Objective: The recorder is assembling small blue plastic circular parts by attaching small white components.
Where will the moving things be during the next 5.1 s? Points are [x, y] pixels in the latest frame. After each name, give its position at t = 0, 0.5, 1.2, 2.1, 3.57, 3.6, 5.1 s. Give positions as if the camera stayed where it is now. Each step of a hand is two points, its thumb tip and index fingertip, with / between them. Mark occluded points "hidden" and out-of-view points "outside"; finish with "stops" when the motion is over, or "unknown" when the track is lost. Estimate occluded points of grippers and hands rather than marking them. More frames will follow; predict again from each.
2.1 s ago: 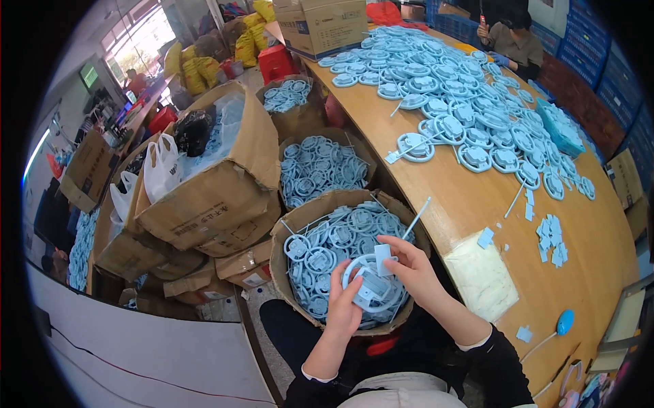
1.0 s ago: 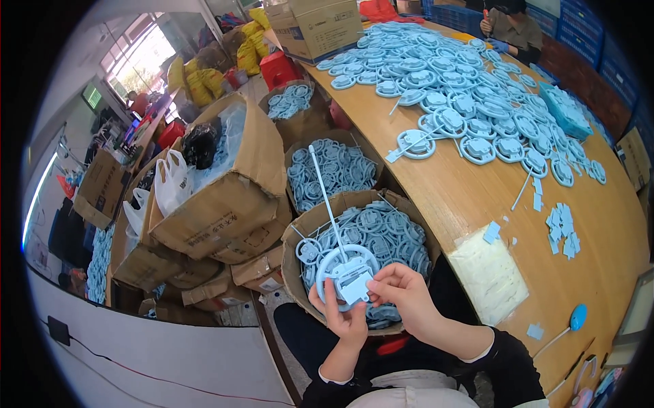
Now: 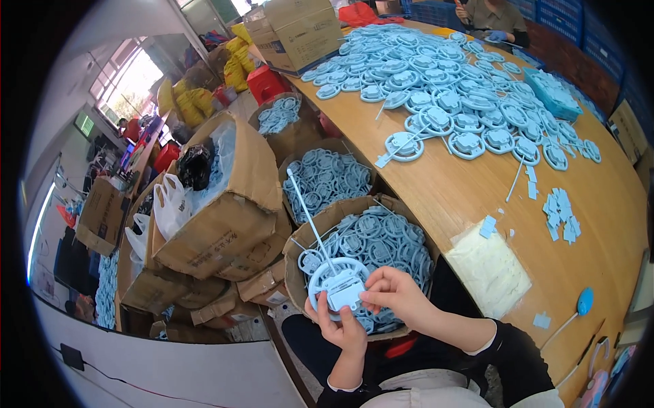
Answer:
left hand: [344, 306]/[324, 292] [334, 303]/[319, 288] [342, 301]/[326, 284] [348, 293]/[330, 276] [378, 288]/[370, 282] [385, 287]/[377, 281] [342, 308]/[347, 305]
right hand: [364, 295]/[368, 288] [361, 301]/[370, 283] [363, 295]/[370, 280] [350, 295]/[362, 282] [551, 216]/[561, 203] [553, 218]/[562, 205] [563, 221]/[565, 221]

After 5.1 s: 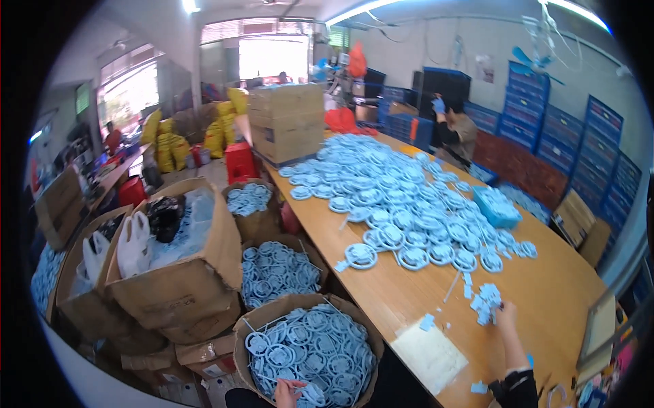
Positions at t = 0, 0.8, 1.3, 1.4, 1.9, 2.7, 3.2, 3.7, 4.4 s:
blue plastic ring with long stick: [313, 394] [304, 389] [312, 380] [318, 376] [311, 373] [307, 355] [307, 357] stops
left hand: [290, 385]/[295, 383] [246, 384]/[264, 390] [302, 369]/[306, 364] [312, 367]/[317, 363] [305, 373]/[302, 363] [311, 366]/[295, 355] [317, 368]/[298, 356] stops
right hand: [497, 309]/[499, 309] [320, 376]/[317, 369] [311, 369]/[309, 355] [314, 363]/[313, 349] [318, 356]/[323, 352] [324, 358]/[324, 354] [323, 358]/[322, 357] [323, 358]/[323, 358] [324, 361]/[326, 361]

